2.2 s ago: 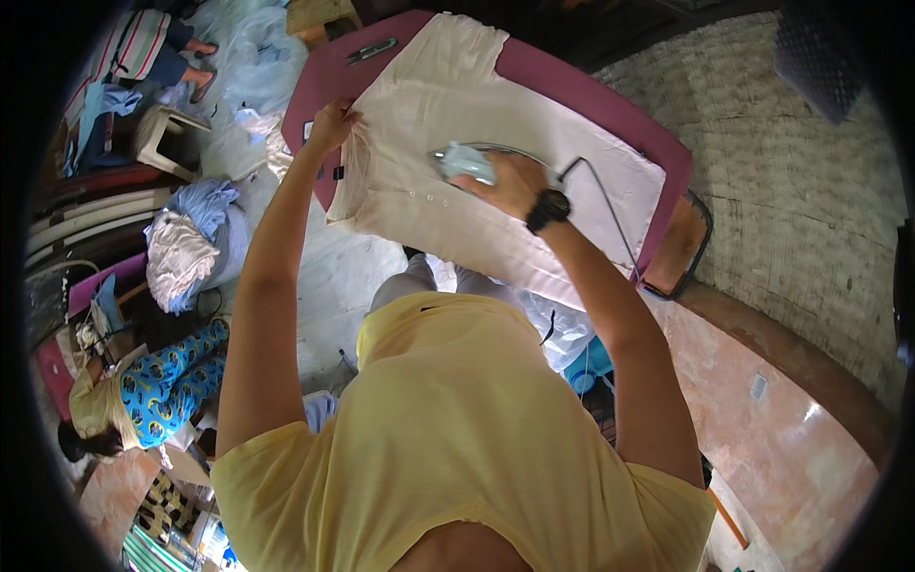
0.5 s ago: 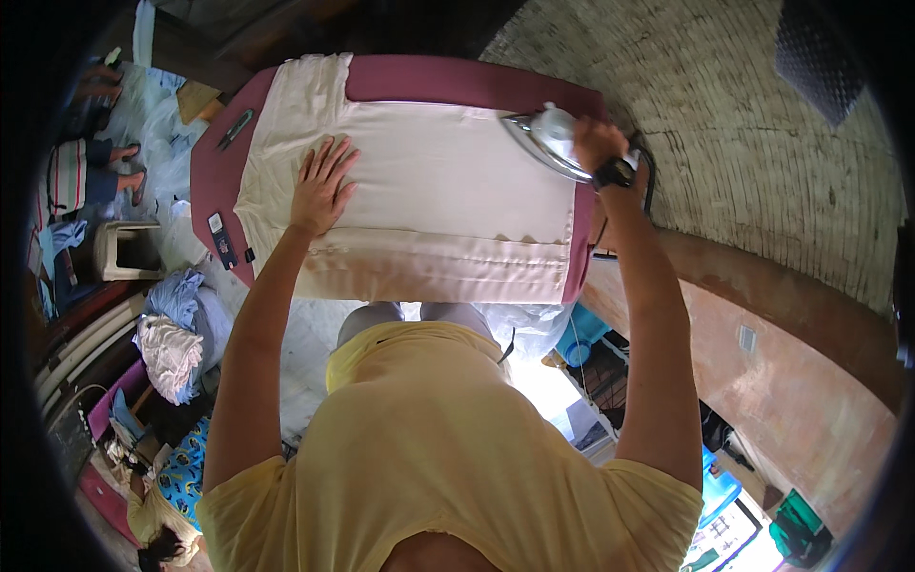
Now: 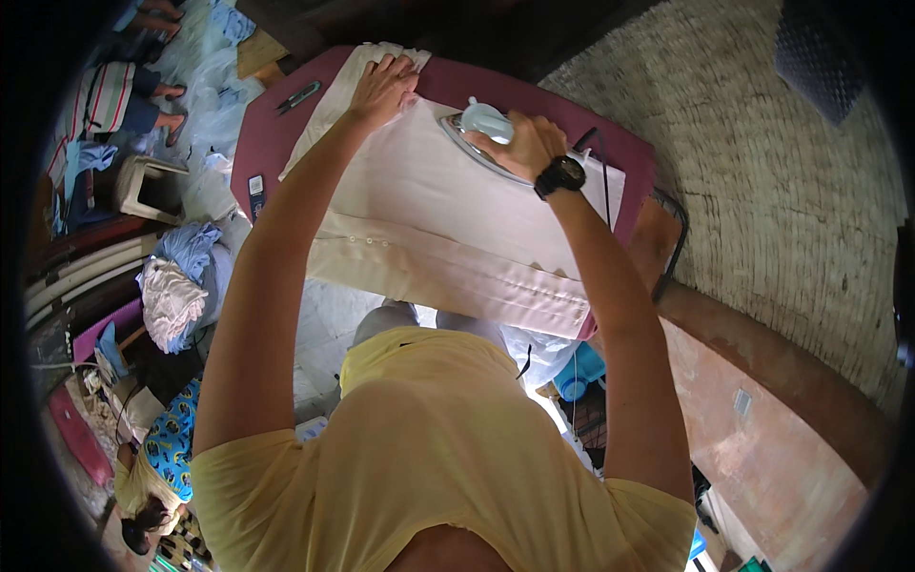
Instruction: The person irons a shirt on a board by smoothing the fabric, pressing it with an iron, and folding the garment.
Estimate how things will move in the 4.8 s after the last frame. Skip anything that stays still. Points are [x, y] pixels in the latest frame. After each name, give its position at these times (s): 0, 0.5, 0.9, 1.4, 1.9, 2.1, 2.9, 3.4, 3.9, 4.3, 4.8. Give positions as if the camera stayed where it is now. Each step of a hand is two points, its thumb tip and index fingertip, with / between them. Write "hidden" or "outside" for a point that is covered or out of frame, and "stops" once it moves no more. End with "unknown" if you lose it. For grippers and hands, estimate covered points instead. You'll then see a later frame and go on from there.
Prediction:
light blue and steel clothes iron: [495, 142] [435, 156] [360, 168] [357, 155] [352, 163] [351, 163] [368, 163] [338, 135] [326, 138] [321, 125] [309, 149]
pale pink short-sleeved shirt: [436, 203] [426, 207] [426, 206] [419, 200] [420, 203] [422, 202] [430, 199] [417, 201] stops
left hand: [403, 89]/[413, 81] [304, 130]/[300, 127] [327, 126]/[326, 123] [318, 122]/[313, 106] [294, 177]/[294, 166] [302, 160]/[297, 155] [333, 122]/[322, 116] [311, 129]/[306, 122] [295, 178]/[296, 172] [301, 172]/[291, 176] [296, 173]/[291, 168]
right hand: [474, 132]/[509, 127] [407, 164]/[443, 136] [332, 184]/[368, 157] [333, 161]/[370, 146] [329, 168]/[358, 150] [329, 169]/[355, 149] [344, 165]/[378, 150] [310, 139]/[348, 118] [299, 150]/[331, 125] [293, 134]/[330, 112] [283, 155]/[320, 130]

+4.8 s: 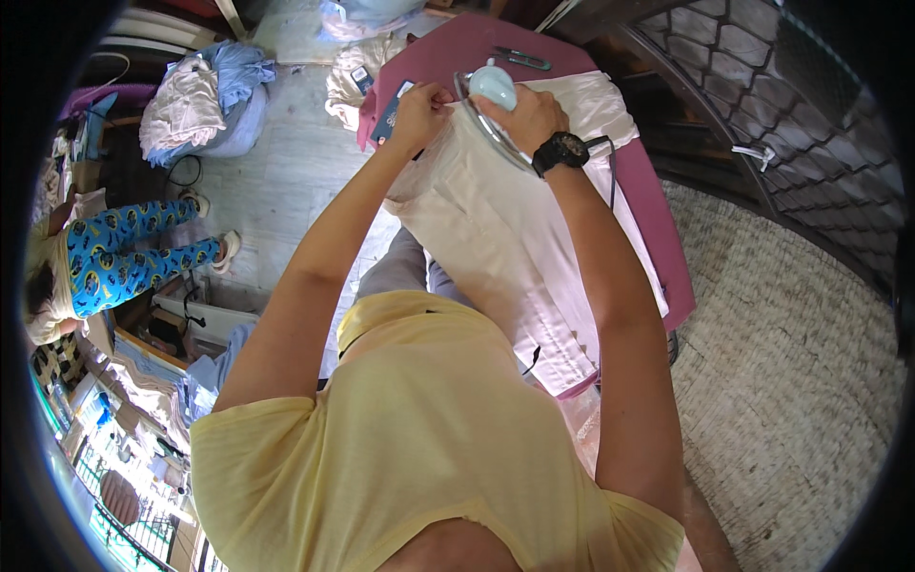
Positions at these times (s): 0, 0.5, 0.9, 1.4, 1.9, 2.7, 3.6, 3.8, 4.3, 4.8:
light blue and steel clothes iron: [500, 112] [487, 113] [497, 146] [500, 160] [531, 138] [535, 152] [501, 132] [511, 171] [500, 159] [505, 170]
right hand: [479, 96]/[517, 102] [468, 101]/[504, 104] [478, 146]/[512, 141] [479, 151]/[512, 146] [515, 124]/[541, 132] [516, 131]/[543, 138] [480, 123]/[512, 123] [490, 165]/[518, 159] [480, 155]/[514, 155] [490, 166]/[523, 161]

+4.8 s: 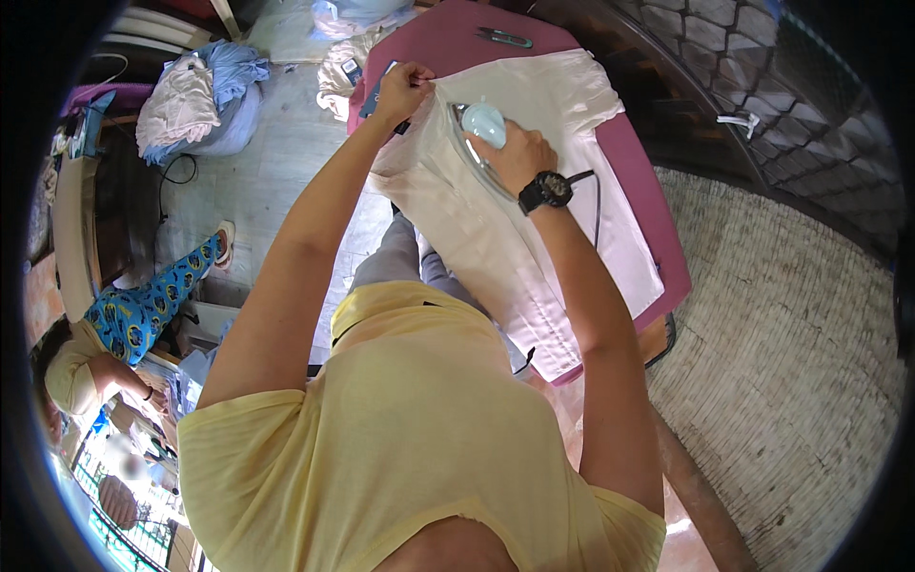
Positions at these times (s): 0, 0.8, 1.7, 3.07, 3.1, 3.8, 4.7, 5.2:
light blue and steel clothes iron: [490, 146] [515, 116] [601, 196] [643, 280] [637, 268] [603, 276] [600, 329] [596, 319]
left hand: [431, 85]/[429, 76] [427, 85]/[426, 76] [529, 126]/[546, 116] [580, 181]/[600, 171] [579, 181]/[599, 171] [577, 178]/[597, 168] [581, 177]/[600, 168] [470, 132]/[474, 117]
right hand: [474, 141]/[508, 138] [510, 96]/[530, 111] [627, 191]/[621, 195] [657, 278]/[647, 285] [654, 268]/[645, 276] [619, 281]/[612, 287] [610, 333]/[607, 335] [607, 321]/[604, 324]

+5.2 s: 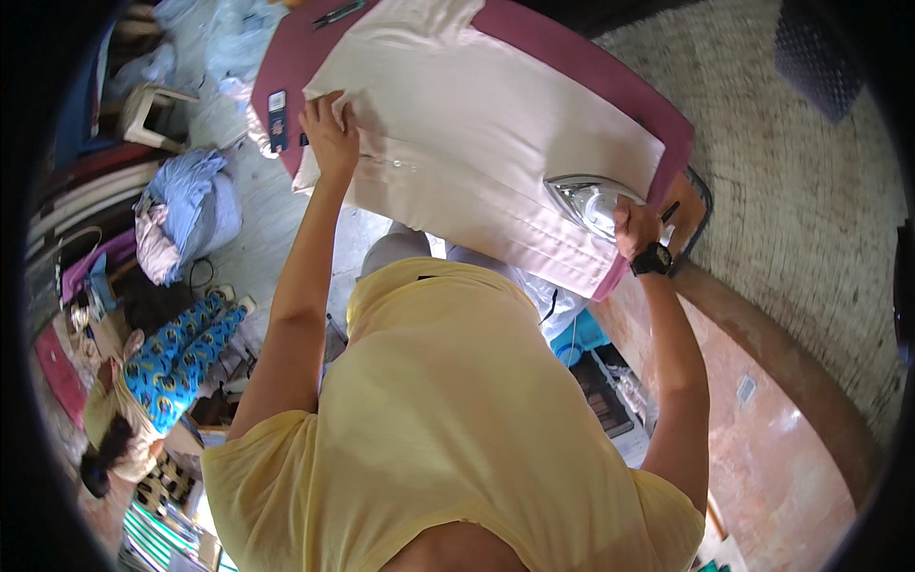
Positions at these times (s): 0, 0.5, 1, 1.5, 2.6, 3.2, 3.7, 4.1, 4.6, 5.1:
light blue and steel clothes iron: [599, 206] [534, 169] [500, 150] [594, 153] [582, 148] [614, 213] [610, 211] [590, 193] [523, 97] [523, 88]
left hand: [358, 103]/[351, 90] [361, 126]/[342, 131] [400, 90]/[393, 71] [457, 108]/[458, 78] [451, 108]/[454, 78] [407, 117]/[402, 88] [397, 117]/[396, 92] [399, 118]/[397, 92] [401, 120]/[390, 96] [400, 119]/[388, 95]
right hand: [610, 202]/[613, 207] [519, 181]/[535, 159] [506, 139]/[512, 152] [613, 146]/[614, 151] [599, 140]/[596, 148] [621, 212]/[619, 215] [622, 213]/[621, 217] [598, 187]/[598, 190] [490, 83]/[526, 79] [500, 67]/[531, 74]

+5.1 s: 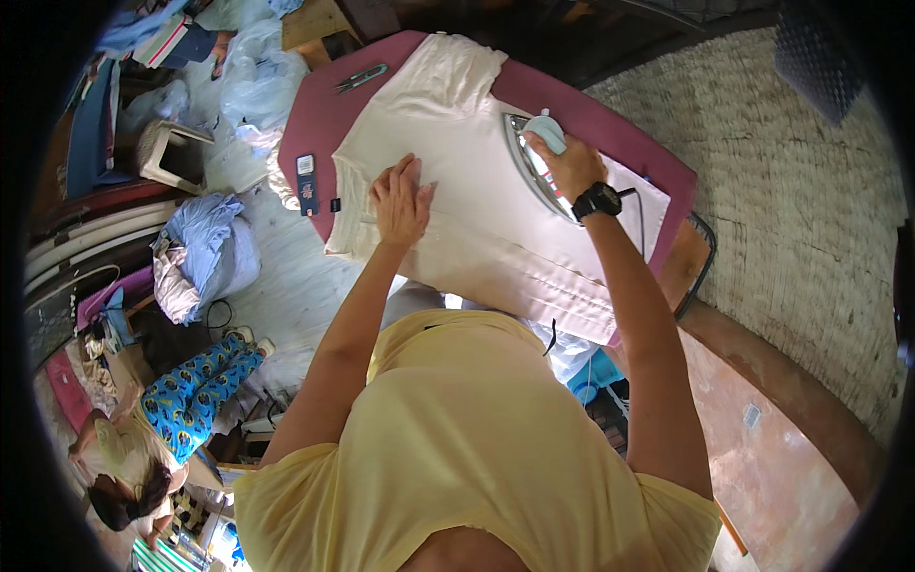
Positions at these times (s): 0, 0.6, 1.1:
light blue and steel clothes iron: [545, 159] [404, 148] [579, 188]
left hand: [429, 187]/[416, 162] [364, 190]/[354, 173] [456, 189]/[456, 169]
right hand: [524, 141]/[550, 143] [386, 126]/[410, 140] [586, 182]/[587, 177]

